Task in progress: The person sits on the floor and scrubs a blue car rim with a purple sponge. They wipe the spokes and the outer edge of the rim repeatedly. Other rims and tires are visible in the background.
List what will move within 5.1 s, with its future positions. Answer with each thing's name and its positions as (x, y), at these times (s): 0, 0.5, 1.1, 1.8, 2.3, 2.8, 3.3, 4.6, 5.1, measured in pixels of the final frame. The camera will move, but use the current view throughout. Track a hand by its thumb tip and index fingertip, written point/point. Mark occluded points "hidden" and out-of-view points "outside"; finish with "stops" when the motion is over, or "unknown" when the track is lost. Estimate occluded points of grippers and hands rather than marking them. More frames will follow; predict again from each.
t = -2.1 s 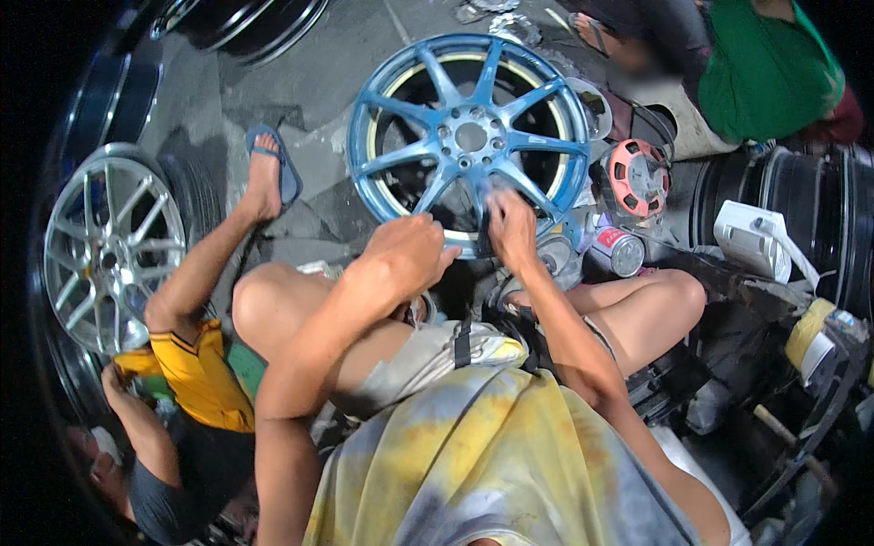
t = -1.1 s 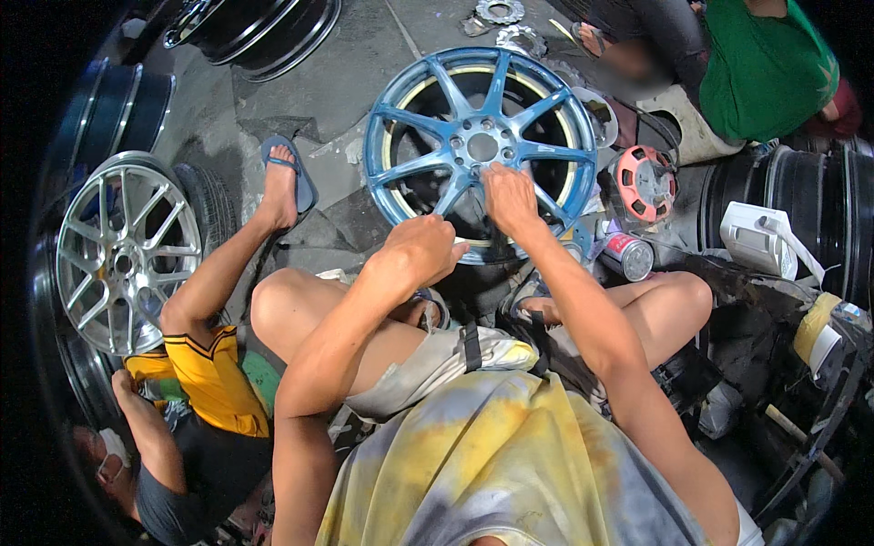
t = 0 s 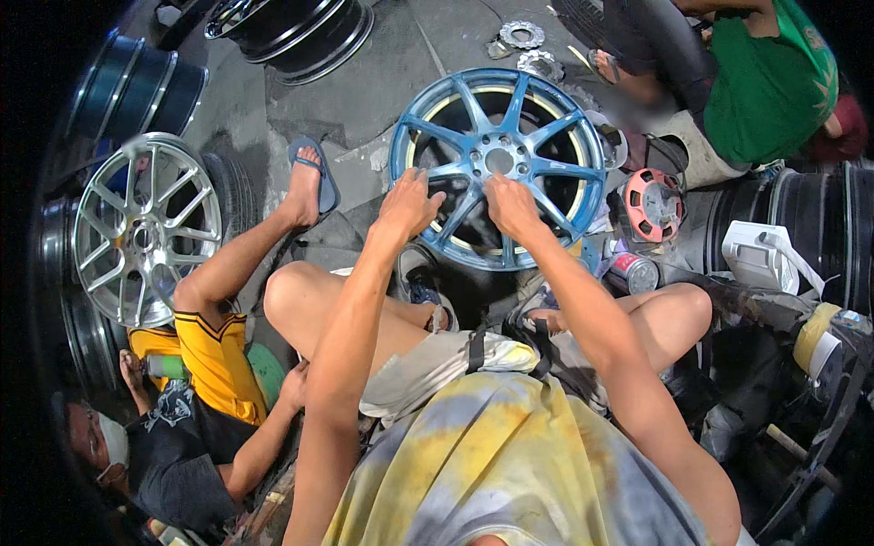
small worn purple sponge: hidden (557, 239) (524, 207) (514, 198) (499, 200) (482, 187) (483, 193) (424, 228) (431, 219)
left hand: (439, 195)/(418, 172) (441, 173)/(420, 174) (497, 234)/(465, 235) (528, 305)/(505, 301) (532, 321)/(513, 316) (534, 332)/(522, 328) (514, 333)/(520, 329) (531, 367)/(513, 360) (522, 379)/(506, 372)
right hand: (492, 193)/(492, 195) (570, 242)/(560, 247) (539, 223)/(528, 205) (520, 211)/(513, 197) (505, 215)/(500, 204) (485, 200)/(483, 188) (493, 205)/(485, 194) (437, 238)/(421, 227) (436, 232)/(436, 230)

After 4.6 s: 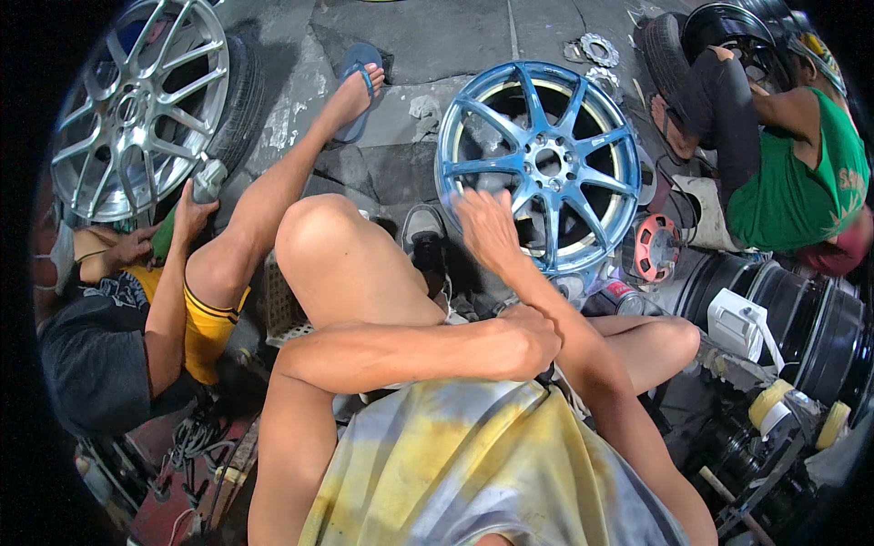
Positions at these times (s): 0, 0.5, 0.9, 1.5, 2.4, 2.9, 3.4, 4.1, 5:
small worn purple sponge: (457, 195) (465, 188) (455, 191) (440, 158) (443, 187) (582, 266) (584, 254) (587, 236) (619, 244)
left hand: (543, 367)/(523, 356) (537, 378)/(519, 367) (539, 375)/(520, 363) (538, 361)/(514, 352) (534, 372)/(503, 351) (528, 324)/(498, 310) (520, 285)/(495, 272) (551, 292)/(532, 279) (544, 312)/(526, 303)
right hand: (468, 209)/(455, 193) (467, 202)/(465, 200) (463, 209)/(457, 196) (448, 173)/(444, 156) (452, 217)/(447, 199) (584, 288)/(584, 266) (570, 268)/(569, 264) (594, 246)/(595, 251) (625, 253)/(628, 255)

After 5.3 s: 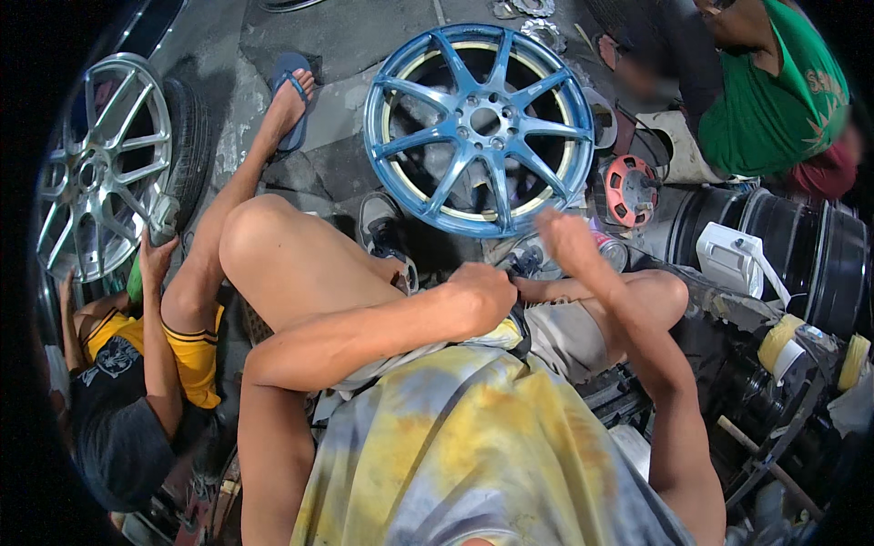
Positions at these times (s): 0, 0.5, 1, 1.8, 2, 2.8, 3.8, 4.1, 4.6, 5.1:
small worn purple sponge: (565, 204) (529, 221) (542, 223) (552, 210) (583, 193) (584, 152) (577, 165) (577, 148) (582, 180) (588, 148)
left hand: (503, 317)/(483, 308) (501, 319)/(482, 310) (502, 314)/(480, 306) (499, 309)/(474, 300) (493, 306)/(470, 297) (499, 306)/(475, 295) (499, 305)/(492, 300) (488, 301)/(487, 297) (493, 304)/(484, 299) (506, 302)/(490, 294)
right hand: (547, 229)/(547, 228) (532, 240)/(531, 218) (541, 232)/(544, 224) (550, 227)/(553, 222) (582, 200)/(581, 199) (582, 167)/(583, 164) (582, 179)/(580, 170) (575, 165)/(577, 166) (584, 190)/(585, 170) (589, 171)/(590, 157)

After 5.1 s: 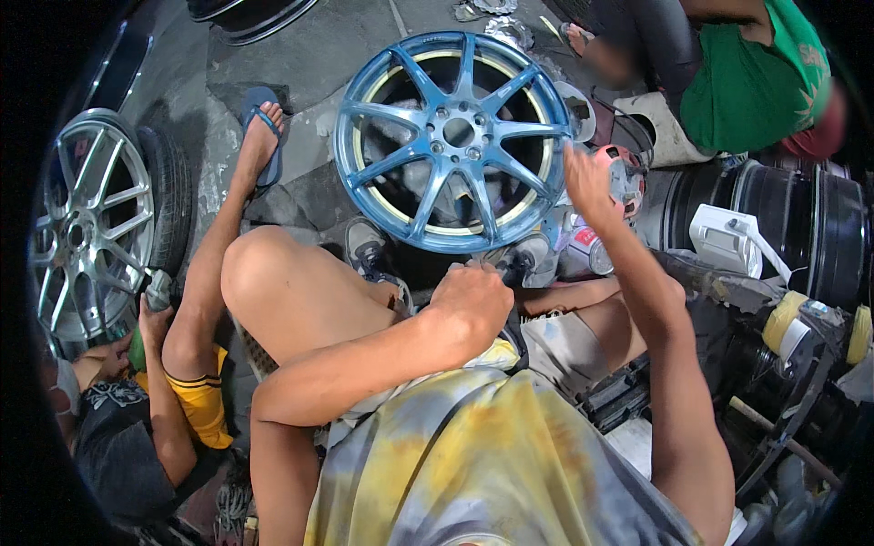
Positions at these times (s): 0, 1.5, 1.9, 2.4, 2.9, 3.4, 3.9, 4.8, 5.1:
small worn purple sponge: (565, 145) (513, 223) (497, 248) (499, 248) (491, 241) (488, 226) (486, 229) (494, 245) (489, 248)
left hand: (497, 317)/(480, 311) (476, 347)/(478, 336) (477, 272)/(475, 240) (447, 243)/(448, 237) (255, 176)/(267, 155) (279, 194)/(290, 174) (282, 201)/(292, 188) (301, 201)/(307, 190) (313, 198)/(321, 187)
right hand: (569, 168)/(568, 153) (516, 235)/(512, 227) (506, 270)/(501, 247) (506, 280)/(500, 254) (487, 278)/(492, 243) (490, 238)/(493, 235) (495, 241)/(497, 241) (489, 274)/(502, 252) (500, 279)/(490, 246)

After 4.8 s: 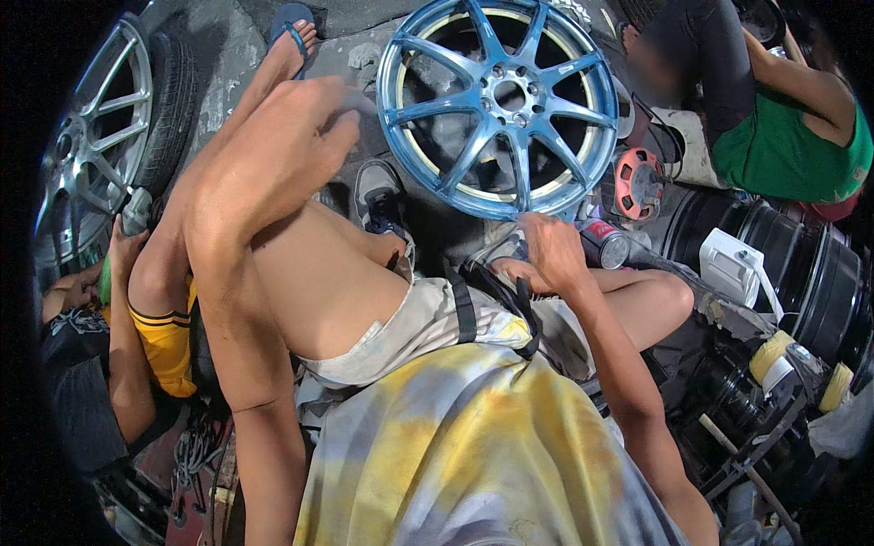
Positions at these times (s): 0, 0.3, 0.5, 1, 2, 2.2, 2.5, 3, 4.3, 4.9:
small worn purple sponge: (520, 217) (515, 219) (455, 200) (471, 197) (563, 213) (519, 215) (566, 204) (555, 203) (560, 168) (462, 167)
left hand: (346, 119)/(352, 109) (363, 118)/(370, 109) (376, 117)/(381, 108) (387, 106)/(390, 98) (423, 107)/(419, 97) (440, 113)/(433, 105) (494, 202)/(487, 187) (521, 239)/(520, 218) (378, 76)/(351, 92) (404, 39)/(393, 53)
right hand: (509, 245)/(526, 225) (519, 253)/(516, 217) (481, 220)/(471, 206) (483, 205)/(477, 199) (569, 224)/(560, 212) (528, 232)/(527, 224) (569, 213)/(567, 205) (559, 206)/(558, 200) (558, 169)/(564, 169) (475, 169)/(472, 168)

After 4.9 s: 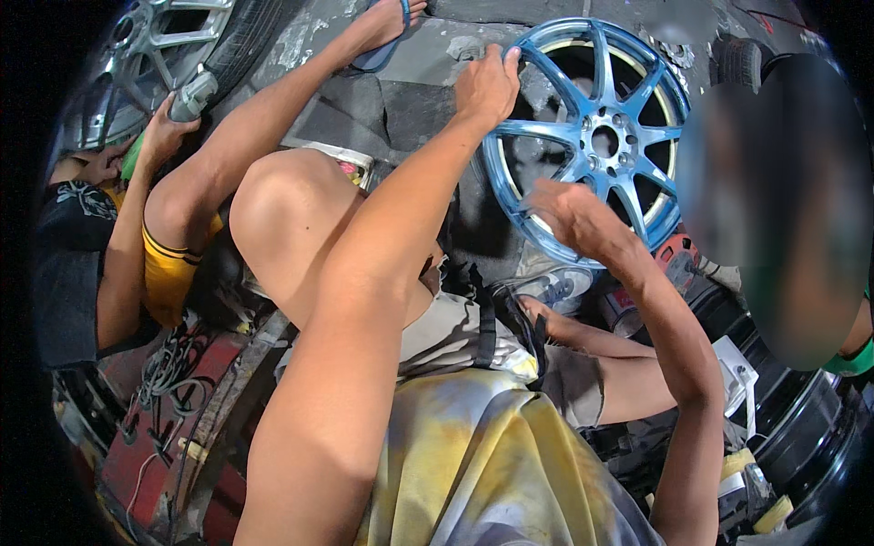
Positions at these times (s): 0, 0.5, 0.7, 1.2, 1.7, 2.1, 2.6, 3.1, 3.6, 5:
small worn purple sponge: (527, 205) (521, 212) (526, 209) (520, 272) (533, 255) hidden hidden hidden hidden hidden
bright purple sponge: (638, 243) (638, 243) (638, 243) (638, 243) (638, 243) (640, 248) (643, 258) (529, 219) (516, 204) (531, 214)
left hand: (515, 53)/(496, 61) (518, 56)/(500, 64) (517, 54)/(499, 62) (506, 43)/(483, 57) (498, 18)/(463, 31) (505, 24)/(473, 37) (510, 28)/(482, 48) (517, 27)/(495, 47) stops
right hand: (539, 212)/(536, 208) (545, 215)/(528, 208) (549, 218)/(535, 206) (519, 276)/(517, 271) (543, 256)/(551, 254) (611, 233)/(624, 236) (626, 246)/(633, 241) (521, 219)/(520, 211) (518, 213)/(517, 206) (522, 210)/(523, 207)

